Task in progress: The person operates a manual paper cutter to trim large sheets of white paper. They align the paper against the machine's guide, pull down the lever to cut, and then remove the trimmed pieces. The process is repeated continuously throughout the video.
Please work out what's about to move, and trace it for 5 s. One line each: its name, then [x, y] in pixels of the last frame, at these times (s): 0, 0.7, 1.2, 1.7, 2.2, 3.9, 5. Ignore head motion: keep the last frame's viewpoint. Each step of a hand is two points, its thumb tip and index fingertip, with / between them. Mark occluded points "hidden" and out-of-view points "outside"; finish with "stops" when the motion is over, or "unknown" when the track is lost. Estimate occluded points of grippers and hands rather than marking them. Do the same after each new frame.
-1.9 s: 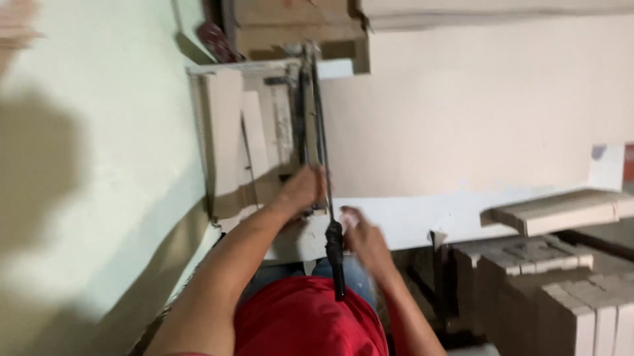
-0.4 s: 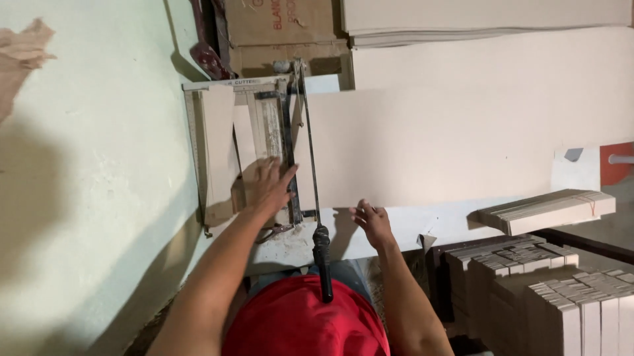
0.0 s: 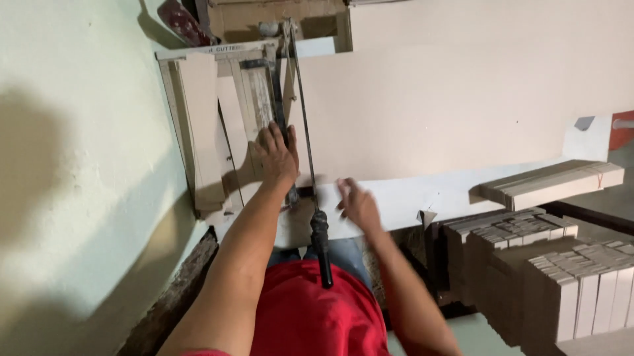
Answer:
large beige paper sheet: [426, 109] [426, 109] [426, 109] [450, 116] [428, 117] stops
beige paper strip: hidden [292, 116] [296, 119] [185, 128] [202, 126] hidden hidden
left hand: [298, 172]/[286, 130] [298, 170]/[291, 128] [302, 177]/[308, 155] [224, 181]/[217, 184] [260, 175]/[263, 158] [289, 197]/[288, 190] [297, 173]/[287, 129]
right hand: [335, 187]/[339, 190] [310, 230]/[320, 205] [321, 229]/[326, 204] [384, 169]/[381, 177] [354, 175]/[351, 184] [365, 189]/[368, 190] [308, 224]/[324, 193]

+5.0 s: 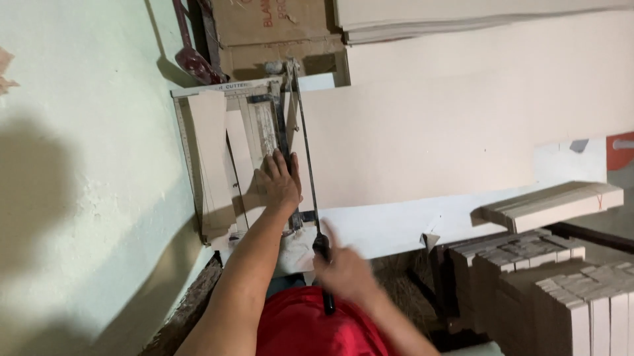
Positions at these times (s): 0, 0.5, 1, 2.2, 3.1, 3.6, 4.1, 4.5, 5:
large beige paper sheet: [416, 138] [416, 138] [416, 138] [405, 144] [412, 143] [412, 143] [412, 159] [398, 167] [396, 140]
beige paper strip: hidden [293, 139] [225, 156] [206, 157] hidden hidden hidden hidden hidden
beige paper strip: hidden hidden hidden hidden [297, 150] [259, 156] [202, 154] hidden hidden
left hand: [298, 198]/[288, 157] [303, 194]/[298, 158] [255, 214]/[249, 220] [268, 176]/[258, 144] [297, 194]/[291, 151] [285, 216]/[286, 214] [251, 200]/[256, 188] [297, 188]/[290, 163] [299, 196]/[291, 156]
right hand: [308, 248]/[324, 218] [313, 262]/[327, 228] [374, 197]/[381, 204] [356, 204]/[353, 210] [317, 252]/[323, 223] [356, 214]/[357, 216] [371, 212]/[372, 219] [358, 220]/[356, 230] [343, 212]/[343, 220]

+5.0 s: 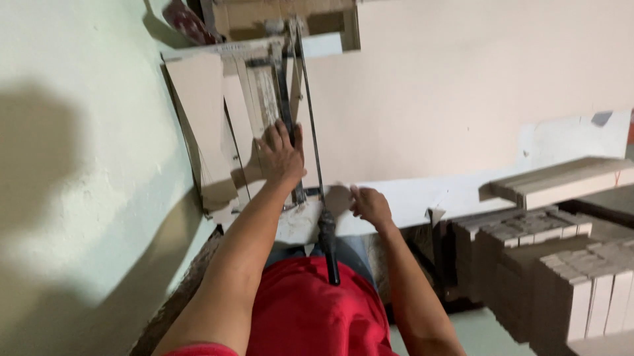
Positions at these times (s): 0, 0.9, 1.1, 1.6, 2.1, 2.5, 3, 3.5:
large beige paper sheet: [411, 114] [423, 121] [423, 121] [412, 137] [403, 121] stops
beige paper strip: hidden [300, 126] [237, 130] [218, 130] [213, 122] hidden hidden hidden
left hand: [306, 173]/[297, 130] [302, 183]/[305, 153] [270, 190]/[270, 168] [238, 153]/[194, 120] [237, 146]/[194, 123] [228, 141]/[200, 123] [197, 142]/[195, 143] [227, 149]/[196, 126]
right hand: [351, 190]/[350, 198] [348, 213]/[344, 206] [372, 187]/[375, 190] [373, 195]/[375, 203] [360, 181]/[355, 187] [360, 182]/[356, 185] [361, 182]/[356, 185] [365, 182]/[363, 187]

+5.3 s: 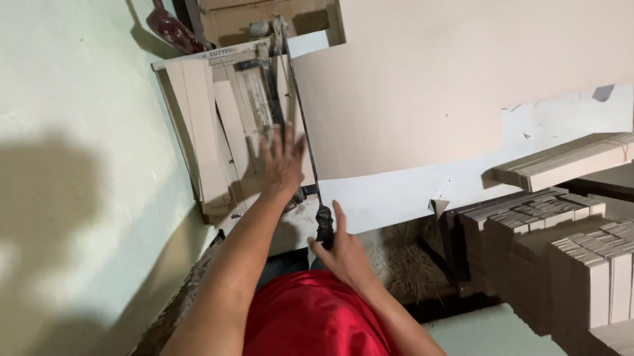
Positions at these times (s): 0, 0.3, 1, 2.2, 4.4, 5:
large beige paper sheet: [401, 102] [401, 102] [391, 117] [393, 109] [393, 109] [378, 123]
beige paper strip: [289, 114] [285, 131] [206, 129] hidden hidden hidden
left hand: [306, 171]/[305, 136] [302, 194]/[297, 194] [245, 183]/[249, 172] [313, 170]/[311, 173] [285, 197]/[281, 199] [275, 175]/[277, 159]
right hand: [315, 240]/[336, 203] [358, 194]/[356, 192] [361, 177]/[359, 182] [328, 221]/[335, 200] [362, 186]/[361, 190] [358, 181]/[361, 188]

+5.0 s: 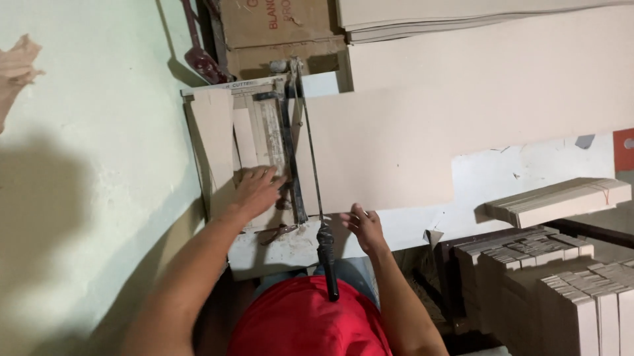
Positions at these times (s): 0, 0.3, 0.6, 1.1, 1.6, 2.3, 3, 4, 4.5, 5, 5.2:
large beige paper sheet: [374, 151] [377, 144] [501, 158] [477, 143] [428, 129] [428, 129] [386, 149] [377, 140] stops
beige paper strip: hidden hidden hidden hidden hidden hidden hidden hidden [299, 144] [301, 149] [268, 153]
left hand: [277, 194]/[281, 180] [302, 180]/[298, 153] [285, 180]/[280, 159] [297, 217]/[296, 198] [269, 276]/[265, 262] [263, 276]/[259, 261] [290, 243]/[286, 230] [299, 184]/[296, 151] [304, 188]/[299, 151] [292, 165]/[304, 165] [302, 209]/[296, 216]
right hand: [355, 203]/[357, 211] [357, 196]/[358, 196] [518, 260]/[520, 226] [553, 100]/[550, 96] [318, 208]/[314, 195] [368, 213]/[372, 203] [355, 213]/[359, 216] [312, 236]/[329, 213] [320, 249]/[327, 221] [315, 249]/[334, 218] [338, 226]/[337, 216]

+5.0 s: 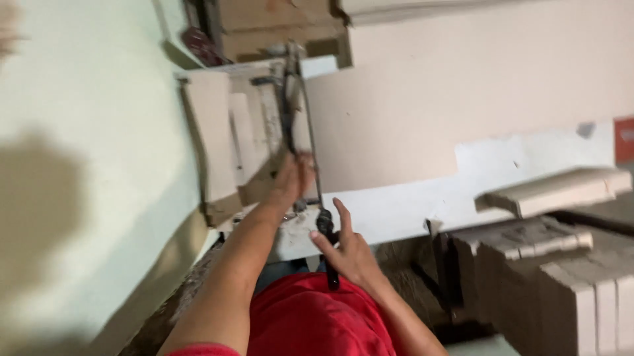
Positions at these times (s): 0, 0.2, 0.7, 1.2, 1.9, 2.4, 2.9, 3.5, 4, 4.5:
large beige paper sheet: [381, 127] [381, 127] [382, 122] [374, 137] [371, 122] [371, 122] [371, 122] [371, 122] [363, 128] [360, 120]
beige paper strip: [300, 133] [266, 138] [208, 140] hidden hidden hidden hidden hidden hidden hidden
beige paper strip: hidden hidden hidden hidden hidden [298, 124] [298, 124] [215, 131] [211, 137] [211, 137]
left hand: [291, 151]/[303, 150] [301, 196]/[295, 202] [244, 162]/[203, 135] [241, 162]/[213, 130] [301, 175]/[295, 133] [302, 176]/[296, 135] [307, 173]/[302, 138] [246, 192]/[241, 197] [293, 178]/[293, 148] [303, 180]/[289, 141]
right hand: [314, 234]/[334, 204] [338, 211]/[336, 202] [373, 175]/[381, 188] [364, 191]/[365, 196] [339, 192]/[343, 197] [319, 230]/[327, 202] [311, 236]/[328, 206] [367, 177]/[374, 185] [348, 187]/[347, 193] [312, 219]/[327, 195]

